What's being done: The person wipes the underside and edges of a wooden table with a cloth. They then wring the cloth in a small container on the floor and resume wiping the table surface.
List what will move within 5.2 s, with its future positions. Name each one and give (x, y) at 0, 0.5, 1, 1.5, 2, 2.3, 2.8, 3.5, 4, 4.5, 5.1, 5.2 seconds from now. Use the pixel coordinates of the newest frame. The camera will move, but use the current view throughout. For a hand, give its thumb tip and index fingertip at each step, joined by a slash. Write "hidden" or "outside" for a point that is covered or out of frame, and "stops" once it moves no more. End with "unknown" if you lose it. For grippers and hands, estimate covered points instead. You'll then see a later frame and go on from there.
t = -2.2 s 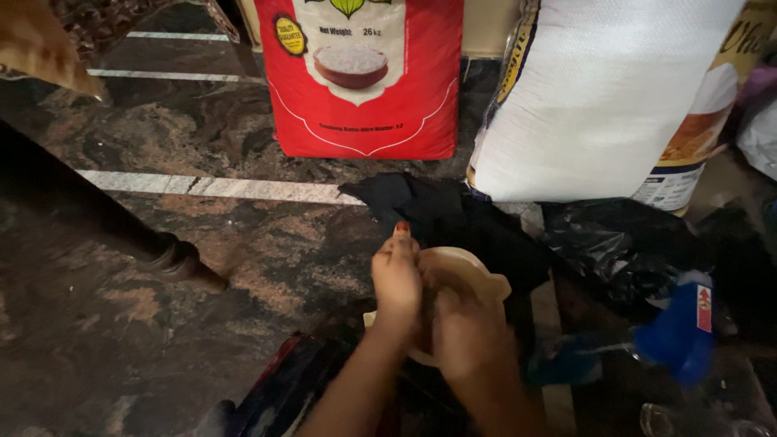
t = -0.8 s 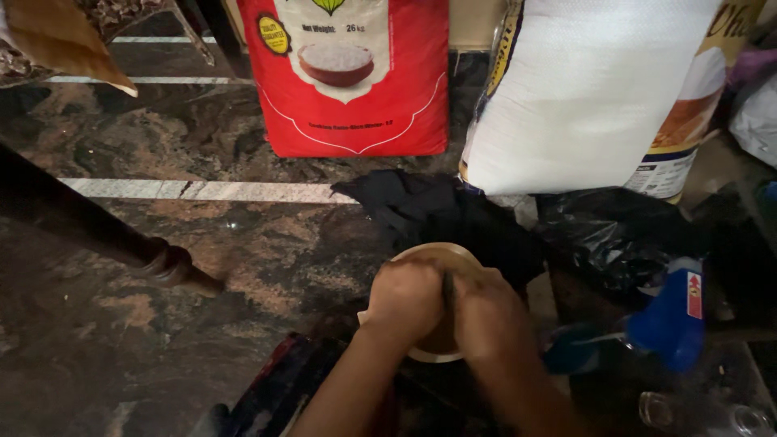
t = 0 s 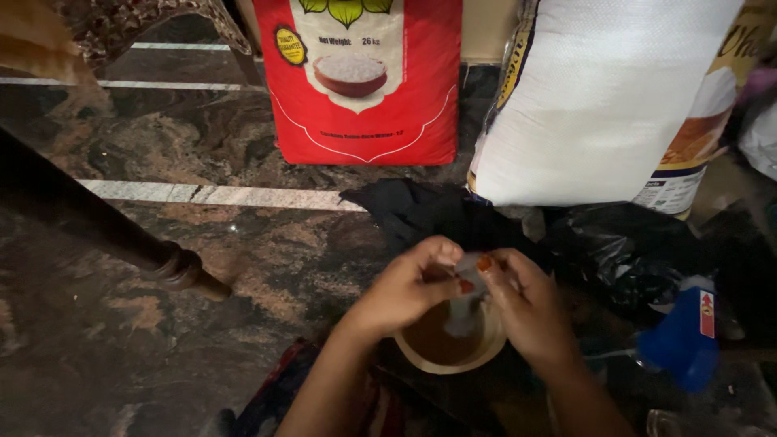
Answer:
grey cleaning cloth: (465, 291) (454, 275) (464, 275) (466, 265) (481, 269) (495, 281) (484, 326) (488, 366) (420, 312) (468, 315) (486, 264) (488, 268)
blue spray bottle: (643, 352) (643, 352) (643, 352) (643, 352) (643, 352) (643, 352) (643, 352) (643, 352) (643, 352) (647, 372) (561, 428) (549, 427)
left hand: (459, 288)/(464, 260) (436, 249)/(443, 243) (450, 254)/(460, 262) (459, 272)/(472, 242) (445, 244)/(445, 254) (447, 253)/(456, 252) (456, 319)/(444, 317) (462, 336)/(470, 314) (379, 289)/(404, 274) (427, 284)/(457, 273) (440, 229)/(484, 229) (441, 231)/(488, 232)
right hand: (481, 268)/(476, 269) (484, 269)/(492, 260) (500, 264)/(504, 246) (511, 264)/(497, 259) (495, 265)/(492, 245) (508, 275)/(504, 242) (500, 316)/(495, 303) (574, 350)/(580, 335) (704, 340)/(738, 287) (617, 321)/(642, 308) (524, 398)/(535, 379) (516, 403)/(527, 388)

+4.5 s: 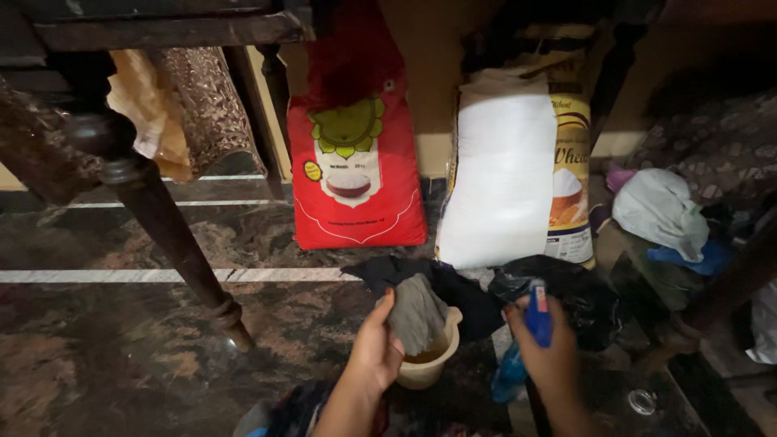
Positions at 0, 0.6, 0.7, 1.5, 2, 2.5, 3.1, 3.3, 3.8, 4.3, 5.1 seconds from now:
grey cleaning cloth: (416, 313) (427, 280) (427, 282) (428, 284) (425, 277) (418, 272) (417, 262) (425, 277) (431, 290) (412, 269) (427, 284)
blue spray bottle: (526, 342) (466, 365) (460, 366) (452, 365) (466, 357) (466, 362) (460, 365) (467, 363) (466, 364) (475, 357) (524, 342)
left hand: (389, 291)/(409, 288) (396, 256)/(425, 259) (397, 257)/(427, 261) (402, 260)/(430, 264) (393, 251)/(425, 255) (379, 248)/(417, 248) (376, 242)/(413, 239) (392, 252)/(423, 255) (406, 263)/(433, 270) (369, 252)/(407, 245) (390, 256)/(423, 260)
right hand: (507, 312)/(523, 305) (447, 354)/(452, 340) (442, 357)/(448, 346) (437, 361)/(439, 349) (449, 350)/(453, 338) (448, 354)/(452, 346) (441, 357)/(446, 349) (449, 354)/(452, 344) (449, 357)/(454, 349) (454, 351)/(462, 343) (505, 313)/(523, 309)

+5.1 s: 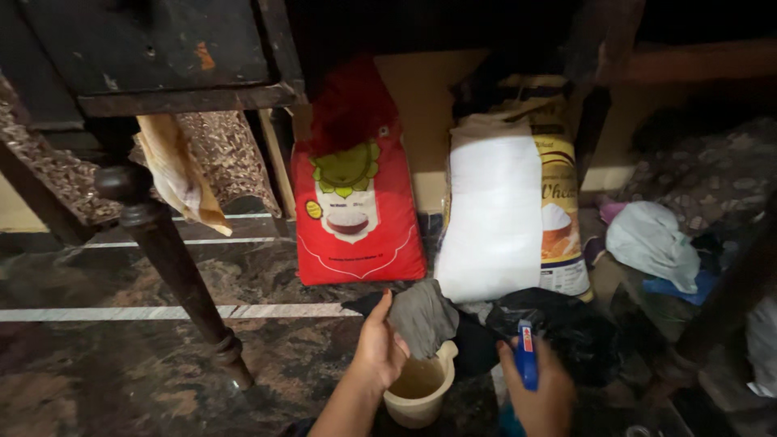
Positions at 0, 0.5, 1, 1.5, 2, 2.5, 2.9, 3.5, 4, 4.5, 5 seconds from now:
grey cleaning cloth: (424, 317) (444, 311) (496, 306) (614, 376) (640, 381) (661, 402) (621, 430) (625, 388) (630, 403) (631, 387) (646, 378)
blue spray bottle: (521, 376) (530, 391) (566, 387) stops
small clear bottle: (639, 432) (639, 432) (639, 432) outside (719, 435) (704, 436) (673, 402) hidden hidden (656, 432) outside
left hand: (387, 289)/(420, 293) (404, 284)/(436, 285) (449, 278)/(482, 275) (569, 328)/(596, 335) (632, 375)/(646, 374) (653, 409)/(646, 386) (609, 390)/(614, 397) outside/(698, 383) outside/(702, 410) (613, 360)/(631, 366) (608, 342)/(627, 352)
right hand: (502, 346)/(521, 342) (509, 377)/(547, 339) outside/(697, 426) outside outside outside/(686, 432) outside/(684, 436) outside/(680, 422) (656, 433)/(658, 405) outside/(667, 422) outside

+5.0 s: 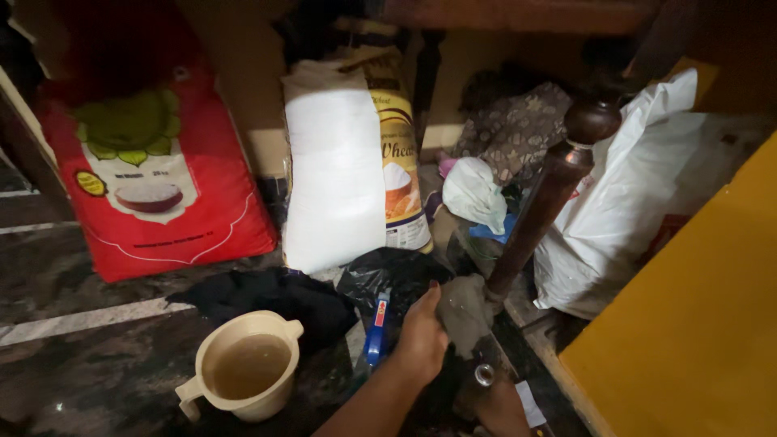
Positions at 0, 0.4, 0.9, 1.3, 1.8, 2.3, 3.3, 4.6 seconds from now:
grey cleaning cloth: (465, 312) (494, 313) (504, 259) (516, 202) (536, 99) outside outside outside
left hand: (435, 287)/(451, 292) (457, 270)/(476, 279) (456, 252)/(444, 259) outside unknown
right hand: (465, 394)/(477, 370) (501, 353)/(529, 329) (473, 193)/(476, 188) (466, 88)/(460, 93) outside/(608, 19) outside outside outside

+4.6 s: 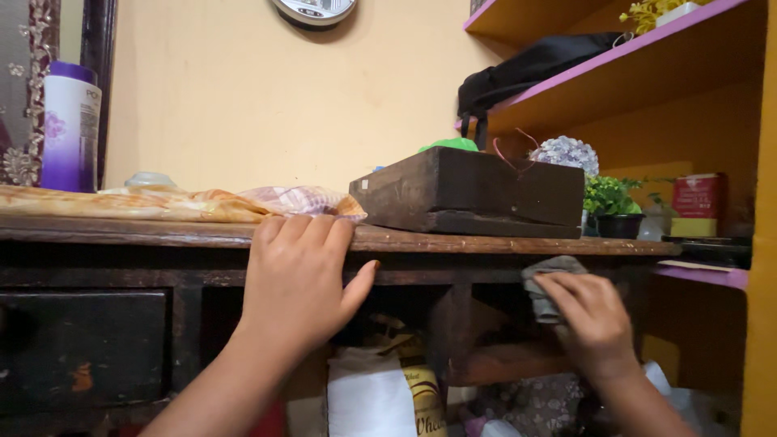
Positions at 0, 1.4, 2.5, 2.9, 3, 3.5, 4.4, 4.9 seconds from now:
grey cleaning cloth: (551, 286) (475, 290) (461, 287) (390, 284) (407, 284) (384, 290) (431, 286) (346, 294)
left hand: (373, 265)/(343, 231) (376, 254)/(343, 235) (367, 251)/(342, 233) (363, 251)/(344, 231) (354, 256)/(341, 226) (271, 288)/(248, 218) (256, 278)/(244, 228) (251, 279)/(240, 231)
right hand: (562, 316)/(542, 277) (472, 313)/(465, 276) (468, 311)/(450, 277) (408, 312)/(382, 276) (423, 312)/(399, 276) (408, 315)/(377, 282) (447, 311)/(414, 277) (369, 317)/(336, 288)

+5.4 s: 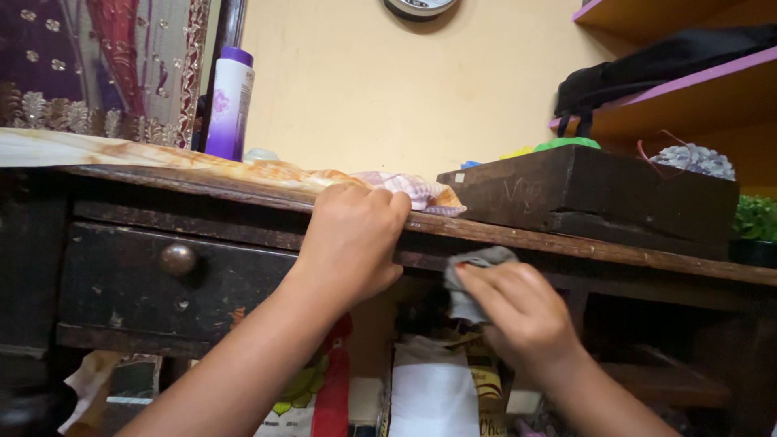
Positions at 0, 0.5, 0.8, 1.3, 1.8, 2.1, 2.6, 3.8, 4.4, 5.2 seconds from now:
grey cleaning cloth: (476, 279) (565, 291) (487, 283) (520, 286) (432, 272) (518, 287) (466, 280) (555, 290) (590, 293) (608, 297)
left hand: (391, 260)/(390, 225) (384, 254)/(386, 221) stops
right hand: (498, 311)/(470, 271) (580, 325)/(553, 279) (498, 310)/(476, 270) (541, 324)/(508, 276) (450, 302)/(424, 268) (528, 315)/(502, 276) (477, 303)/(456, 270) (568, 318)/(544, 275) (605, 330)/(577, 280) (622, 330)/(597, 282)

